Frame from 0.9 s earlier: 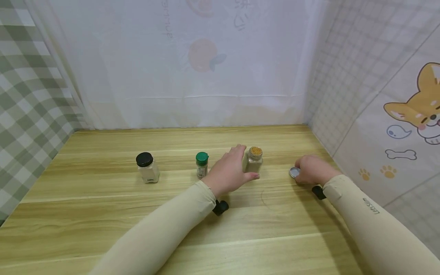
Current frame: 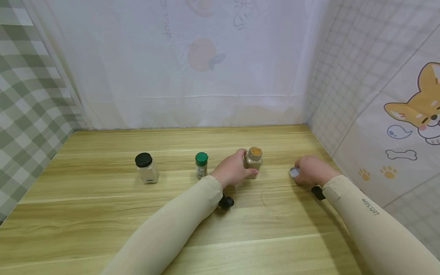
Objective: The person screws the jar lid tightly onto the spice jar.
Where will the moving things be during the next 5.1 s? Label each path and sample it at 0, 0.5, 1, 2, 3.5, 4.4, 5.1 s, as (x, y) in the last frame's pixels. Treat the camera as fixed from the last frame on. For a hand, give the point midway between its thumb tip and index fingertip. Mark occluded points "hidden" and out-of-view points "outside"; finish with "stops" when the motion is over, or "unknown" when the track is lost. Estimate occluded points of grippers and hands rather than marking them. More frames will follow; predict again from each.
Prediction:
silver jar lid: (294, 173) (294, 173) (294, 173) (294, 173) (287, 162) (276, 154) (270, 153)
right hand: (306, 178) (306, 178) (306, 178) (306, 178) (294, 166) (283, 159) (277, 157)

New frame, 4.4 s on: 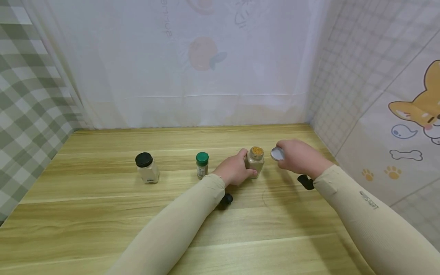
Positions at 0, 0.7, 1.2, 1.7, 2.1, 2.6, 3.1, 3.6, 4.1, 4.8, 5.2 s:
silver jar lid: (278, 154) (272, 153) (270, 153) (271, 152) (271, 152) (271, 151) (270, 150) (269, 149) (266, 149) (260, 149) (259, 150)
right hand: (285, 159) (279, 157) (277, 158) (276, 157) (276, 156) (276, 155) (275, 154) (273, 153) (271, 152) (265, 153) (263, 154)

